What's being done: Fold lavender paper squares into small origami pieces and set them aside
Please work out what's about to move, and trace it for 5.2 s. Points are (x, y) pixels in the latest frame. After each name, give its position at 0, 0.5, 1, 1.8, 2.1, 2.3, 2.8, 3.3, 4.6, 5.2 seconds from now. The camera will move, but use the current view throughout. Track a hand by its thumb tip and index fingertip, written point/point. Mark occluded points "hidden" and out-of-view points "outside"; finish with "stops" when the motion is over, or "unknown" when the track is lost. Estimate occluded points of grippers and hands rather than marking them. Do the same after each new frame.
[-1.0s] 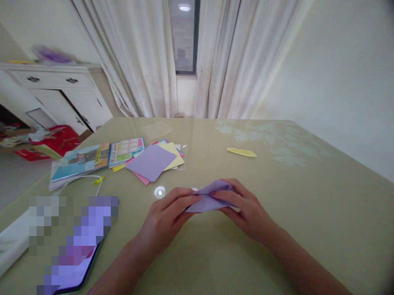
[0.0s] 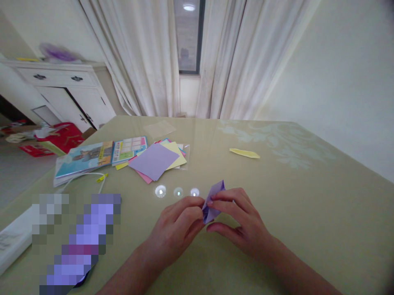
folded lavender origami paper: (213, 202) (215, 205) (217, 206) (219, 201) (213, 187) (214, 189) (207, 188) (194, 195) (205, 209) (206, 205)
left hand: (203, 216)/(204, 218) (202, 221)/(208, 223) (203, 220)/(213, 209) (205, 215)/(213, 210) (192, 198)/(196, 198) (191, 198)/(194, 198) (192, 195)/(192, 189) (201, 208)/(209, 204) (206, 211)/(213, 213) (206, 212)/(208, 207)
right hand: (210, 228)/(209, 207) (212, 225)/(211, 214) (216, 223)/(213, 213) (217, 218)/(214, 211) (232, 200)/(239, 189) (227, 202)/(228, 188) (225, 201)/(221, 194) (223, 216)/(218, 197) (227, 222)/(212, 203) (213, 221)/(210, 206)

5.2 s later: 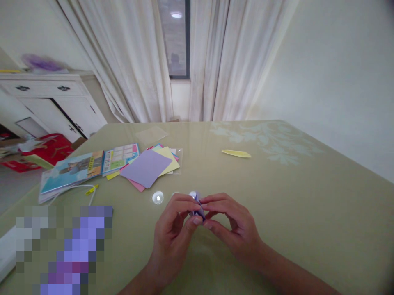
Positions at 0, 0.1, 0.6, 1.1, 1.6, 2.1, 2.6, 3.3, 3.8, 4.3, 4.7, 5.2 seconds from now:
folded lavender origami paper: (198, 208) (198, 212) (198, 212) (199, 211) (199, 214) (202, 200) (207, 189) (203, 197) (203, 205) (203, 203) (204, 203) (207, 207)
left hand: (198, 216)/(200, 210) (198, 214)/(201, 209) (198, 209)/(198, 212) (201, 210)/(201, 209) (203, 211)/(204, 212) (200, 213)/(206, 206) (187, 200)/(192, 197) (188, 199)/(190, 200) (193, 200)/(193, 200) (193, 206)/(181, 198) (193, 206)/(194, 197) (192, 211)/(197, 211)
right hand: (205, 224)/(201, 210) (206, 222)/(203, 208) (209, 221)/(206, 213) (210, 218)/(206, 214) (210, 216)/(208, 211) (220, 195)/(221, 188) (232, 187)/(235, 182) (217, 190)/(217, 192) (214, 195)/(215, 196) (220, 193)/(214, 191) (220, 196)/(218, 196) (218, 196)/(217, 198)

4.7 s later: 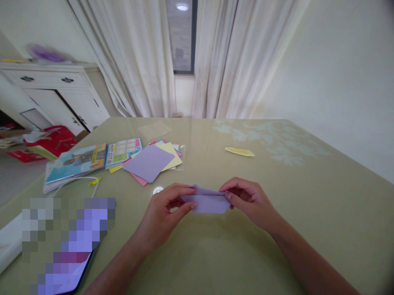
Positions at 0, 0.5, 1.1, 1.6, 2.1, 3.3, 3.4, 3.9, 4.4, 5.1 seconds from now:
folded lavender origami paper: (207, 200) (210, 204) (205, 217) (206, 219) (204, 220) (205, 221) (205, 221) (205, 217) (200, 215) (200, 215)
left hand: (195, 203)/(197, 193) (194, 207)/(199, 208) (196, 226)/(198, 218) (194, 225)/(198, 219) (194, 233)/(196, 221) (195, 221)/(196, 221) (195, 221)/(195, 222) (195, 218)/(198, 221) (195, 216)/(198, 221) (197, 221)/(198, 224)
right hand: (223, 194)/(220, 193) (221, 193)/(219, 196) (221, 208)/(216, 208) (219, 208)/(218, 212) (219, 206)/(218, 210) (219, 213)/(215, 216) (219, 212)/(214, 215) (215, 216)/(213, 215) (205, 216)/(207, 218) (204, 217)/(207, 220)

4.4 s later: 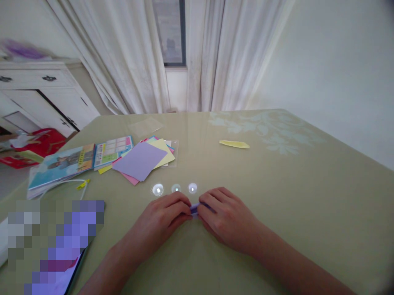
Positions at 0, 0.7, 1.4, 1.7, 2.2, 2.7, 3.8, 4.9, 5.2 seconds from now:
folded lavender origami paper: (195, 211) (194, 211) (192, 213) (197, 215) (192, 213) (189, 221) (188, 229) (202, 229) (207, 231)
left hand: (189, 212)/(192, 217) (191, 217)/(193, 219) (188, 216)/(194, 216) (193, 217)/(196, 221) (197, 205)/(199, 208) (194, 203)/(202, 202) (197, 203)/(202, 208) (197, 200)/(201, 197) (193, 200)/(197, 198)
right hand: (199, 212)/(201, 213) (199, 213)/(202, 215) (202, 215)/(200, 215) (200, 218)/(200, 200) (202, 209)/(202, 199) (203, 204)/(202, 202) (201, 206)/(196, 201) (196, 208)/(193, 201) (198, 200)/(195, 199)

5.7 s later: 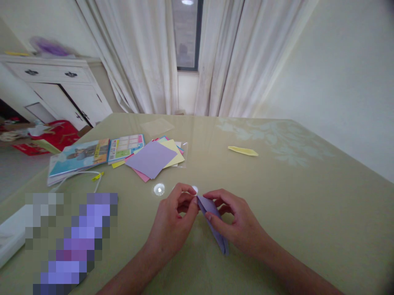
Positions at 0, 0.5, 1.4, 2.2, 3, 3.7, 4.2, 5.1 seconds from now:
folded lavender origami paper: (213, 223) (216, 221) (219, 209) (215, 208) (224, 222) (220, 212) (234, 226) (222, 218)
left hand: (199, 198)/(195, 196) (202, 198)/(200, 195) (207, 206)/(208, 198) (198, 213)/(209, 211) (205, 218)/(214, 211) (203, 208)/(203, 205) (201, 208)/(209, 207) (192, 209)/(202, 213)
right hand: (208, 215)/(202, 200) (209, 212)/(204, 198) (208, 209)/(210, 199) (219, 212)/(209, 204) (213, 207)/(210, 213) (206, 218)/(206, 202) (211, 205)/(205, 202) (213, 214)/(207, 209)

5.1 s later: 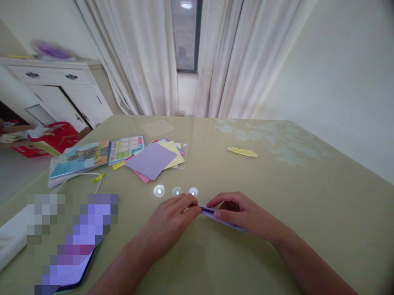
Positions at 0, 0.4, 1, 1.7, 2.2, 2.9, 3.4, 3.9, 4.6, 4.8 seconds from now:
folded lavender origami paper: (222, 219) (213, 214) (216, 213) (216, 209) (221, 220) (222, 226) (217, 220) (213, 217) (217, 210) (209, 200)
left hand: (192, 210)/(201, 214) (198, 214)/(203, 219) (203, 211)/(204, 211) (208, 215)/(210, 212) (211, 221)/(210, 220) (210, 218)/(211, 217) (209, 215)/(204, 214) (210, 221)/(211, 219) (199, 211)/(212, 209) (193, 200)/(202, 201)
right hand: (213, 214)/(207, 210) (212, 214)/(207, 211) (214, 209)/(208, 205) (220, 213)/(213, 211) (217, 219)/(217, 220) (214, 212)/(215, 218) (209, 224)/(211, 216) (212, 221)/(214, 220) (212, 211)/(209, 210) (217, 204)/(215, 201)

